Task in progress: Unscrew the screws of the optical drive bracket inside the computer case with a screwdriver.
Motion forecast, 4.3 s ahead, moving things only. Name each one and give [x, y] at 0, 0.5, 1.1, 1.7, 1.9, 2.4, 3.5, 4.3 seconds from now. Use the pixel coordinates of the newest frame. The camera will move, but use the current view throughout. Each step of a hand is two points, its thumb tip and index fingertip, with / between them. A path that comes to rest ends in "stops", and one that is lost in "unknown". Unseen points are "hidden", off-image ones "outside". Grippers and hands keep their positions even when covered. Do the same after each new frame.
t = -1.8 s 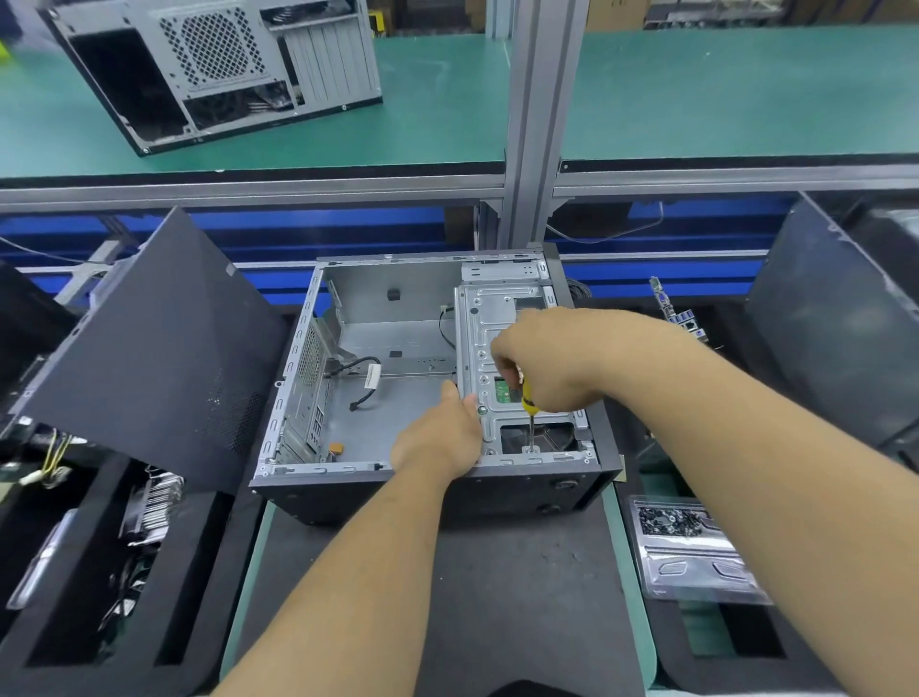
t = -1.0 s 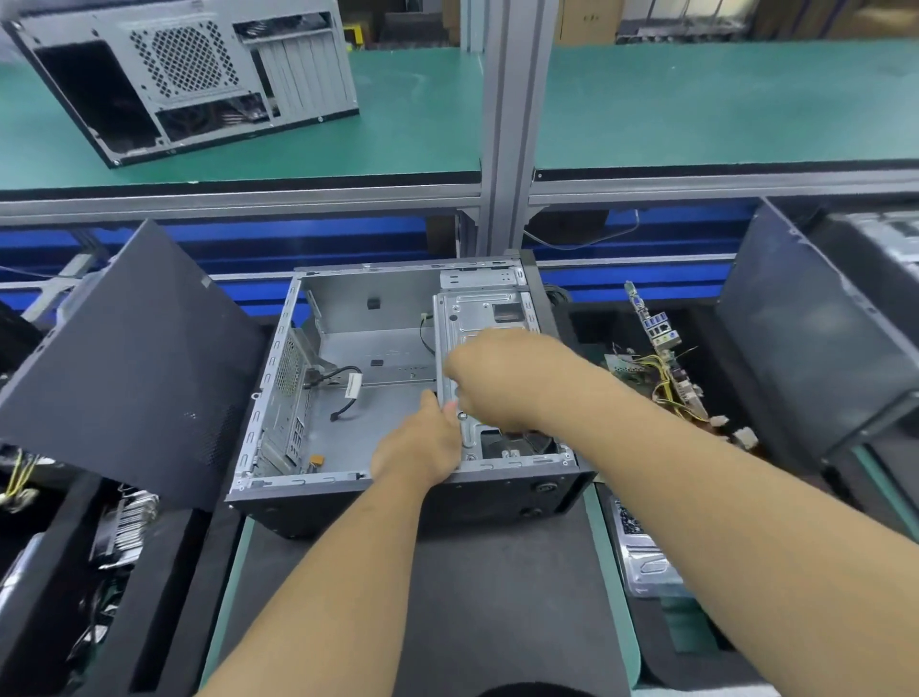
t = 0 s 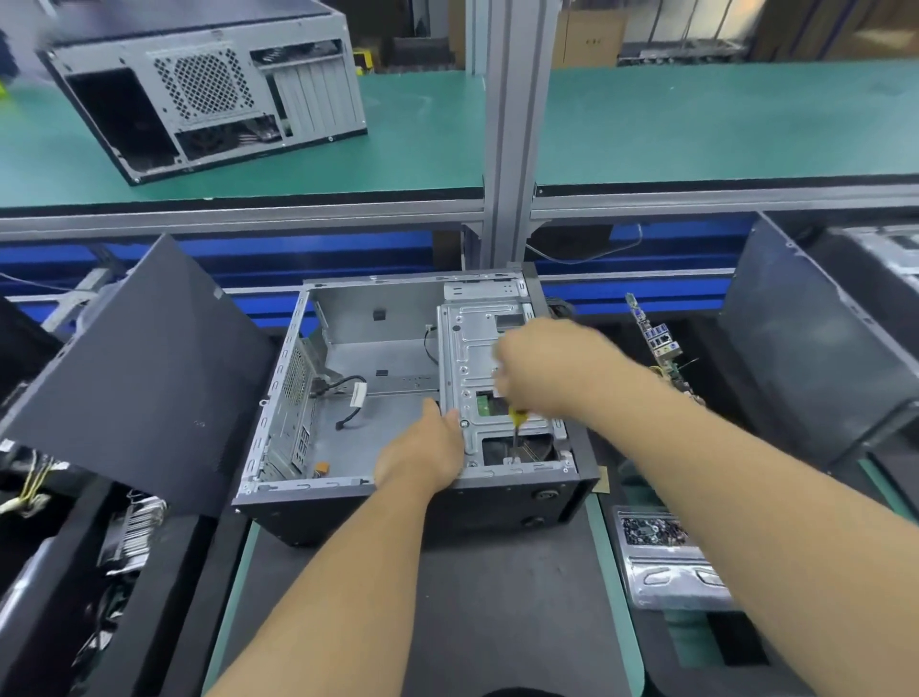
right hand: [515, 364]/[526, 371] [518, 369]/[527, 371] [509, 398]/[505, 404] [500, 373]/[496, 378] [492, 399]/[489, 399] [507, 364]/[515, 368] [506, 354]/[526, 370] [505, 369]/[526, 384]

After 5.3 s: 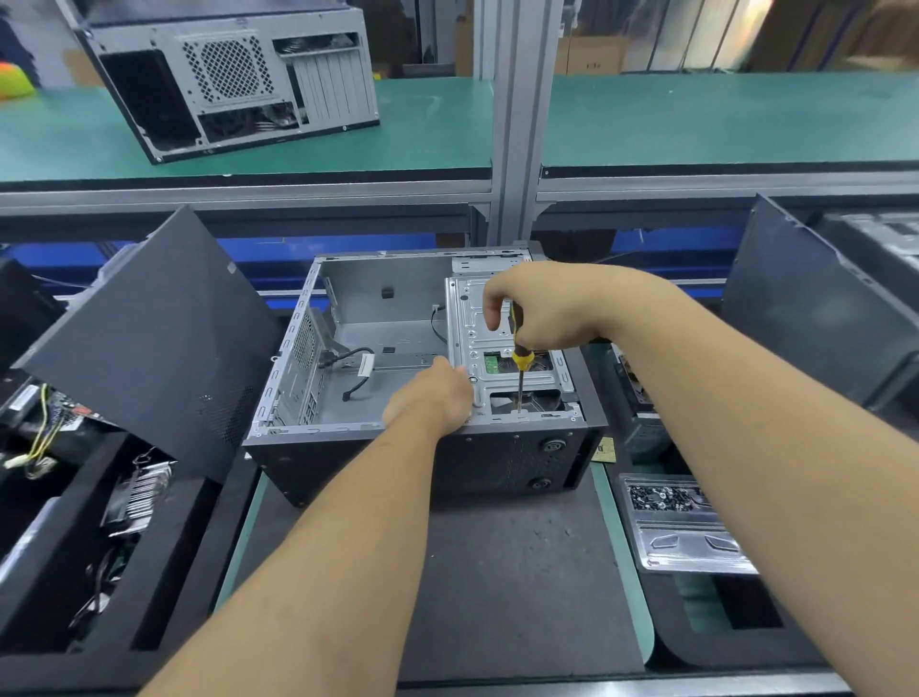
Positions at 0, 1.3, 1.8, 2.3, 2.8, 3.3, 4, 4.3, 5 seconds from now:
yellow and black screwdriver: [523, 355] [548, 355] [528, 353] [523, 366] [522, 349] [522, 351] [528, 349] [542, 350] [534, 347]
right hand: [520, 336]/[497, 329] [532, 318]/[559, 321] [508, 313]/[536, 327] [499, 343]/[518, 344] [498, 325]/[515, 323] [520, 329]/[508, 333] [514, 332]/[506, 327] [522, 315]/[544, 322] [531, 300]/[534, 302]

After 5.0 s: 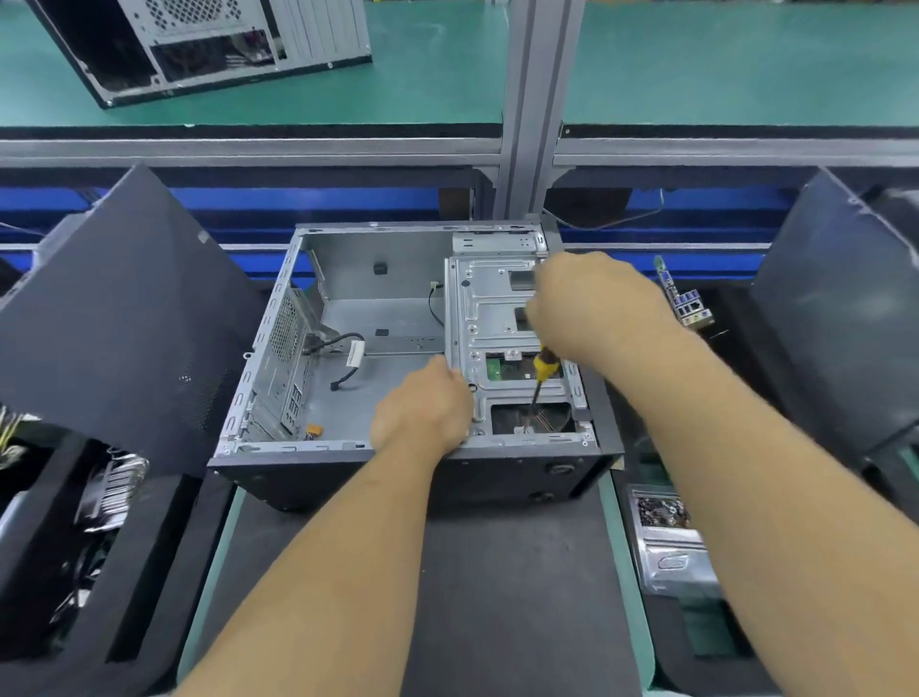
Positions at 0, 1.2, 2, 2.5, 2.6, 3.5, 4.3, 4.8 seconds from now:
yellow and black screwdriver: [546, 365] [532, 371] [544, 372] [548, 376] [549, 378] [543, 384] [540, 386] [536, 366]
right hand: [545, 307]/[549, 313] [526, 310]/[513, 314] [532, 304]/[552, 312] [523, 311]/[551, 325] [523, 320]/[544, 321] [527, 319]/[541, 336] [538, 346]/[530, 349] [524, 292]/[542, 308]

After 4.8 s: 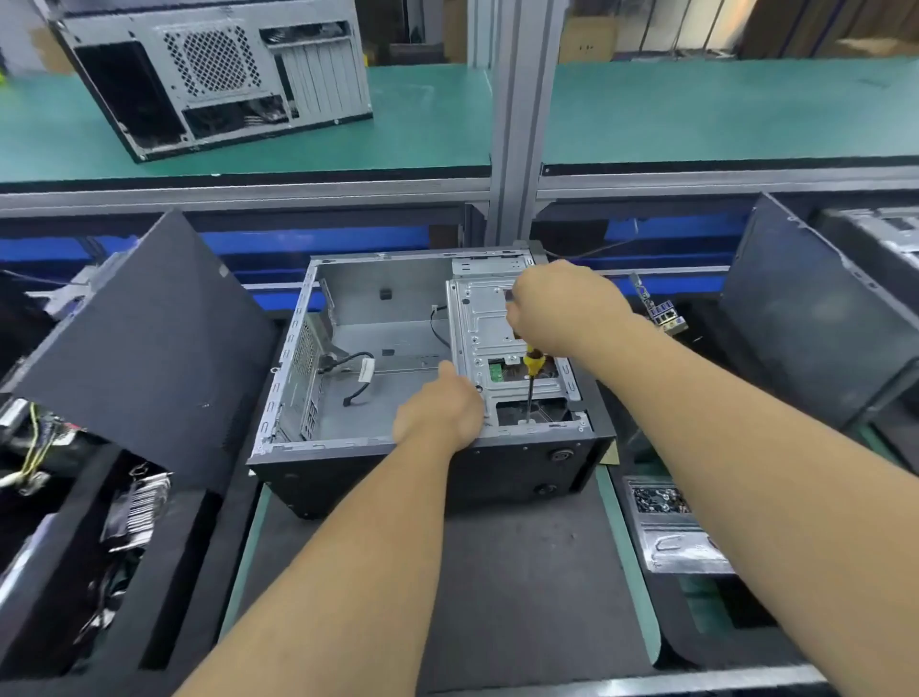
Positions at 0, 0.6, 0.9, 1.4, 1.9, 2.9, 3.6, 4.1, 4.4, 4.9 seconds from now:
right hand: [520, 300]/[536, 312] [490, 314]/[515, 326] [499, 313]/[529, 323] [484, 317]/[511, 322] [535, 355]/[521, 351] [503, 327]/[502, 335] [523, 327]/[517, 327] [534, 334]/[530, 341] [529, 335]/[554, 346] [527, 318]/[536, 322]

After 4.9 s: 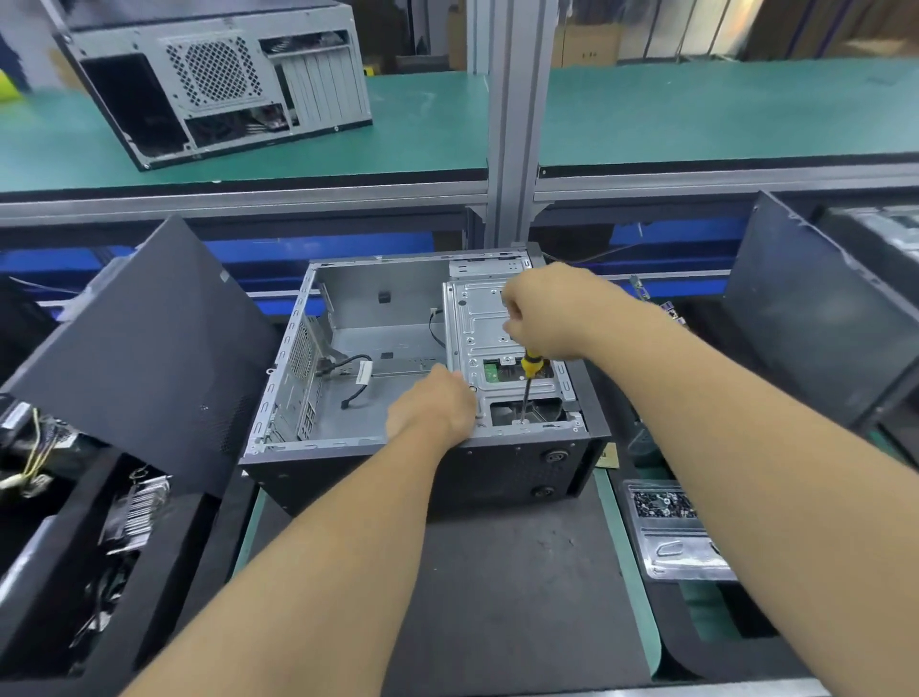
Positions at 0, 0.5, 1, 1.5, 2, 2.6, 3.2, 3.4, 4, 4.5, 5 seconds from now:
yellow and black screwdriver: [531, 364] [525, 364] [530, 367] [543, 371] [536, 374] [549, 376] [533, 374] [529, 377] [523, 374] [532, 374] [533, 375]
right hand: [519, 316]/[527, 320] [515, 313]/[515, 316] [529, 316]/[522, 321] [529, 321]/[546, 331] [525, 318]/[534, 331] [554, 335]/[557, 340] [502, 329]/[518, 344] [521, 342]/[516, 345] [516, 345]/[499, 334] [529, 342]/[513, 344] [523, 337]/[514, 342]

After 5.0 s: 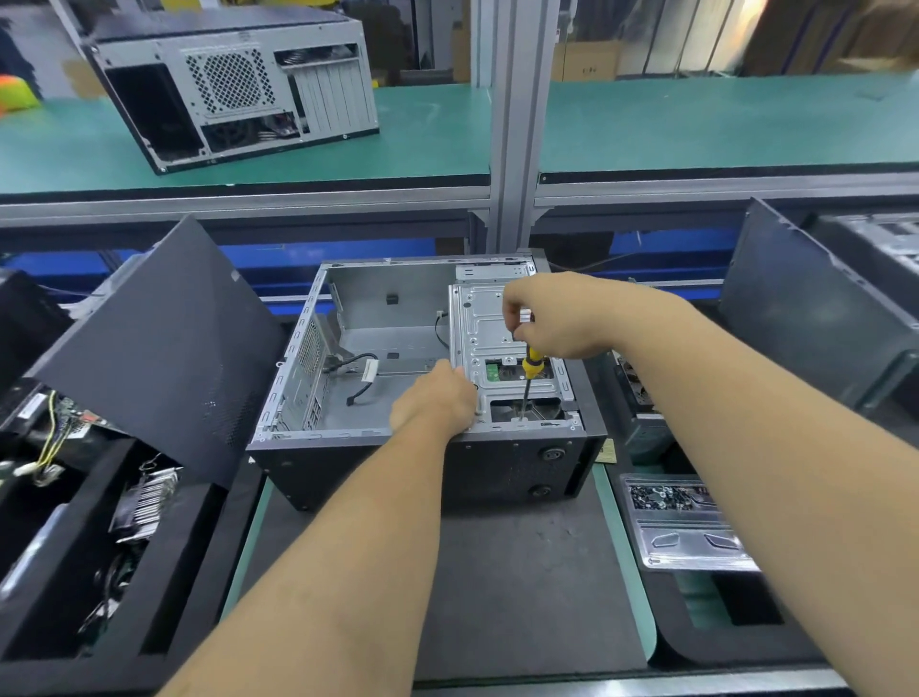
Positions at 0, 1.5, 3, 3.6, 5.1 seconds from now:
right hand: [524, 328]/[514, 334] [540, 350]/[519, 338] [539, 330]/[524, 328] [507, 302]/[537, 314] [525, 318]/[521, 319]

